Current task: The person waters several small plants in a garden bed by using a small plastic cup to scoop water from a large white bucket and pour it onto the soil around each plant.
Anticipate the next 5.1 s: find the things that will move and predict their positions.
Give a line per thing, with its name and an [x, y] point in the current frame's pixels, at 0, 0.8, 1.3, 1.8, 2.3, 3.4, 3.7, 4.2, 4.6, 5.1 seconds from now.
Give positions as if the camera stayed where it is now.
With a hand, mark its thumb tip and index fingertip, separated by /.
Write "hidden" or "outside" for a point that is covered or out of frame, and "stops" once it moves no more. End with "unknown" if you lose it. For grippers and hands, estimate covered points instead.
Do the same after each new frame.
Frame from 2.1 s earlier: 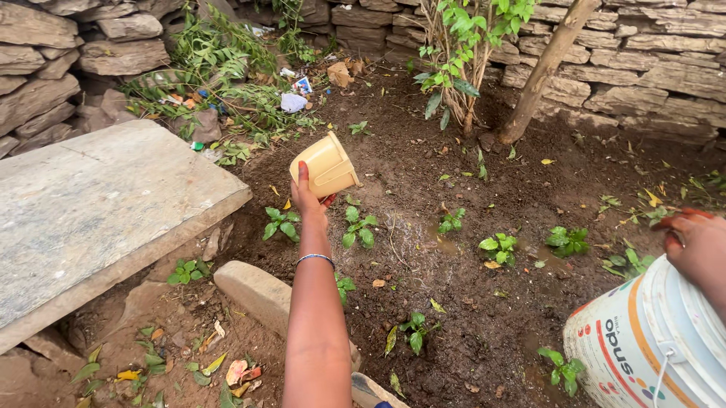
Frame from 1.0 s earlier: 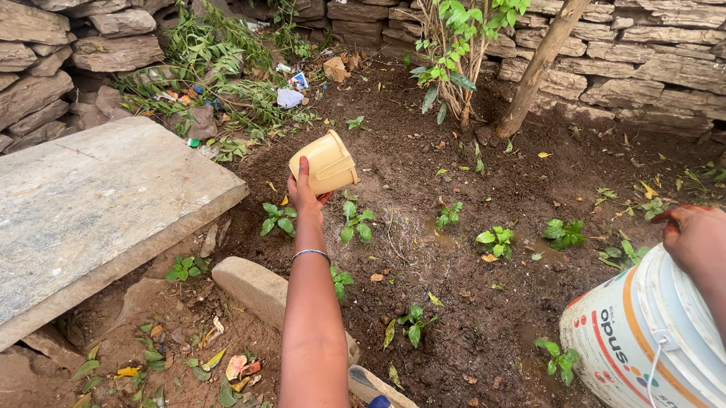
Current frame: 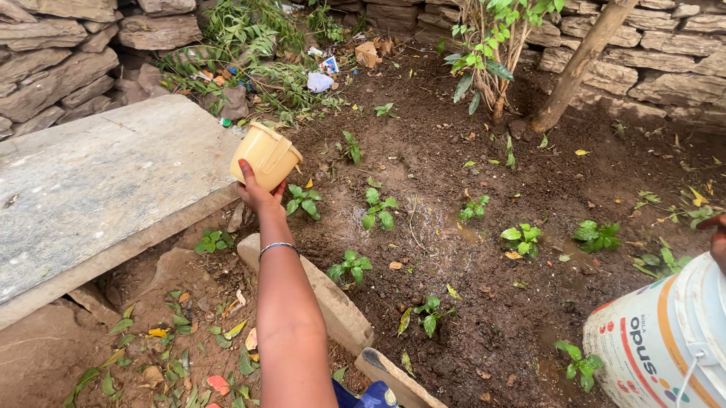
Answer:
small cream-yellow plastic cup with handle: [265, 156] [260, 172] [264, 167] [314, 139] [652, 133] [677, 348] [682, 342] [691, 332] [698, 324] outside
left hand: [242, 161]/[244, 171] [244, 169]/[230, 186] [253, 163]/[232, 180] [292, 139]/[287, 155] [613, 126]/[598, 139] outside outside/[713, 392] outside [583, 246]/[578, 212] [548, 229]/[518, 231]
right hand: [703, 225]/[681, 224] [700, 228]/[680, 222] [705, 230]/[688, 223] [690, 231]/[689, 219] [694, 198]/outside [647, 348]/[638, 339] [675, 383]/[664, 377] [642, 328]/[633, 328] [697, 328]/[678, 311] outside

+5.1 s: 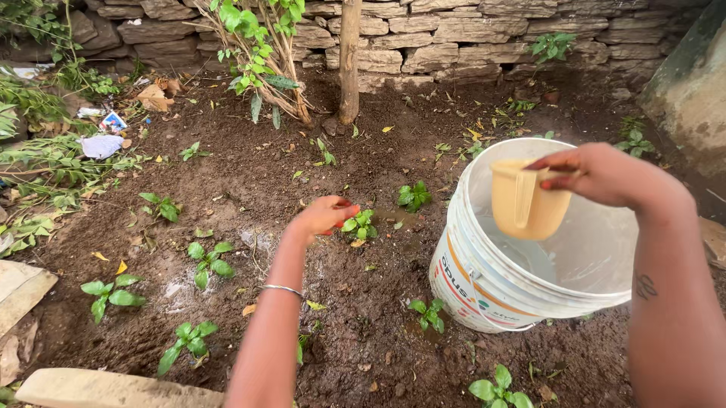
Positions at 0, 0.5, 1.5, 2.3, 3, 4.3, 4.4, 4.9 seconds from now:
small cream-yellow plastic cup with handle: [530, 198] [459, 222] [461, 311] [447, 298] [421, 296] [406, 308] [394, 304] [391, 307]
left hand: [362, 216]/[345, 226] [392, 227]/[395, 237] [426, 267]/[432, 271] [417, 269]/[425, 274] [393, 260]/[403, 267] [367, 289]/[368, 289] [364, 286]/[367, 283] [351, 288]/[349, 284]
right hand: [542, 193]/[528, 174] [475, 208]/[455, 186] [460, 300]/[435, 290] [453, 294]/[428, 284] [429, 291]/[404, 284] [412, 298]/[386, 292] [406, 294]/[383, 289] [401, 297]/[376, 294]

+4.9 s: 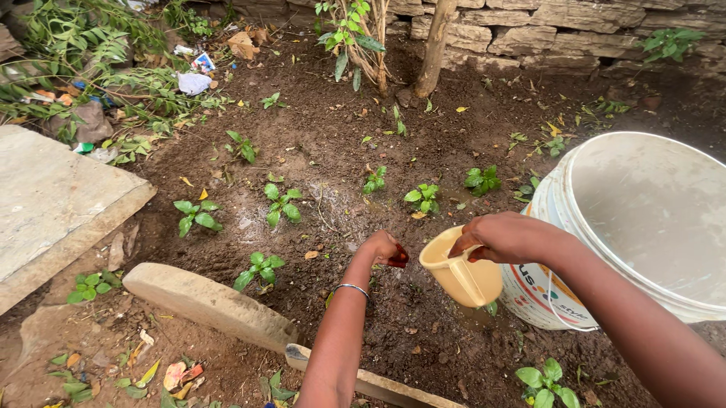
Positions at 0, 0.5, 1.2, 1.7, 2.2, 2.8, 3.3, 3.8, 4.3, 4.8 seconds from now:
small cream-yellow plastic cup with handle: [463, 269] [416, 269] [410, 271] [422, 278] [432, 274] [424, 275] [467, 289] [494, 200] [512, 314] [452, 177]
left hand: [404, 254]/[403, 250] [370, 270]/[368, 266] [361, 272]/[357, 267] [371, 272]/[369, 275] [369, 274]/[366, 275] [373, 271]/[371, 272] [400, 254]/[401, 253] [445, 167]/[450, 158] [379, 214]/[369, 215] [389, 149]/[394, 145]
right hand: [476, 261]/[449, 254] [442, 269]/[421, 265] [438, 266]/[414, 267] [436, 265]/[406, 269] [448, 262]/[420, 266] [442, 274]/[421, 270] [466, 273]/[446, 268] [517, 195]/[499, 176] [506, 287]/[489, 280] [485, 183]/[465, 161]

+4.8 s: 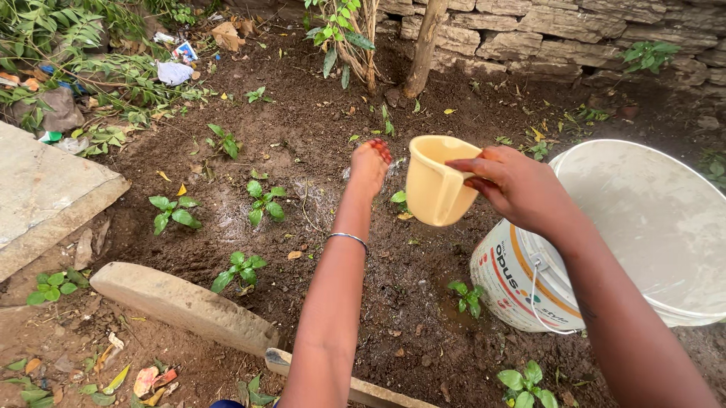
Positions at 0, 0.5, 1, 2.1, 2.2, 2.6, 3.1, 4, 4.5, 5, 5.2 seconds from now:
small cream-yellow plastic cup with handle: [442, 180] [470, 278] [453, 216] [456, 265] [449, 263] [443, 241] [453, 246] [469, 277] [478, 298] [470, 303] [458, 296]
left hand: [377, 149]/[383, 144] [350, 190]/[351, 193] [369, 158]/[377, 154] [379, 208]/[363, 207] [379, 211]/[368, 212] [401, 221]/[411, 221] [413, 242]/[447, 238] [443, 251]/[449, 256] [467, 270]/[458, 265] [449, 272]/[454, 280] [431, 273]/[438, 279]
right hand: [475, 188]/[455, 165] [468, 255]/[451, 251] [469, 207]/[451, 191] [456, 242]/[437, 231] [452, 241]/[430, 227] [458, 230]/[441, 216] [471, 248]/[471, 234] [495, 274]/[477, 274] [491, 301]/[484, 312] [482, 324]/[484, 332] [488, 342]/[489, 350]

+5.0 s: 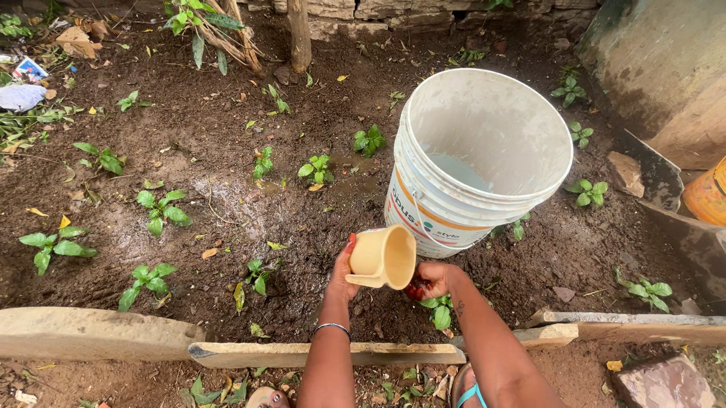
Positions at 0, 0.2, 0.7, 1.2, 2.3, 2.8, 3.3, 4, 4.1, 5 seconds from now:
small cream-yellow plastic cup with handle: [381, 257] [371, 254] [370, 256] [378, 257] [345, 216] [326, 208] [301, 209] [221, 135] [194, 119] [229, 109]
left hand: [354, 234]/[365, 241] [341, 240]/[353, 244] [341, 237]/[350, 242] [357, 234]/[364, 234] [316, 199]/[317, 197] [284, 209]/[310, 207] [259, 223]/[285, 212] [170, 155]/[204, 137] [142, 142]/[179, 124] [173, 119]/[214, 118]
right hand: [401, 274]/[403, 281] [412, 288]/[413, 295] [413, 282]/[413, 296] [397, 258]/[395, 269] [379, 221]/[367, 223] [382, 227]/[381, 234] [373, 183]/[363, 185] [336, 176]/[334, 168] [326, 183]/[324, 174] [402, 139]/[403, 110]

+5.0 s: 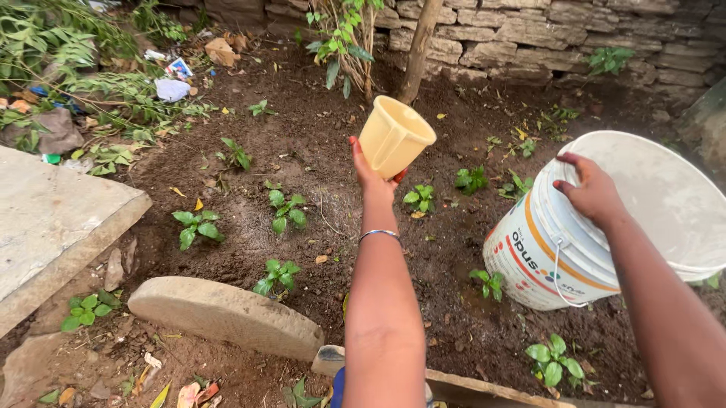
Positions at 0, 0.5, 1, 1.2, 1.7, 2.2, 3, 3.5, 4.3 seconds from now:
small cream-yellow plastic cup with handle: [396, 137] [338, 151] [413, 147] [422, 136] [429, 131] [425, 132] [419, 131] [428, 127] [440, 130]
left hand: [352, 139]/[376, 142] [294, 156]/[315, 152] [385, 135]/[389, 146] [401, 124]/[397, 136] [418, 123]/[401, 130] [414, 122]/[399, 132] [408, 116]/[397, 129] [423, 113]/[408, 125] [438, 114]/[415, 124]
right hand: [553, 187]/[557, 161] [481, 148]/[482, 134] [450, 154]/[438, 155] [455, 148]/[439, 146] [457, 141]/[451, 138] [450, 145]/[440, 143] [445, 140]/[435, 140] [453, 140]/[441, 140] [465, 142]/[453, 142]

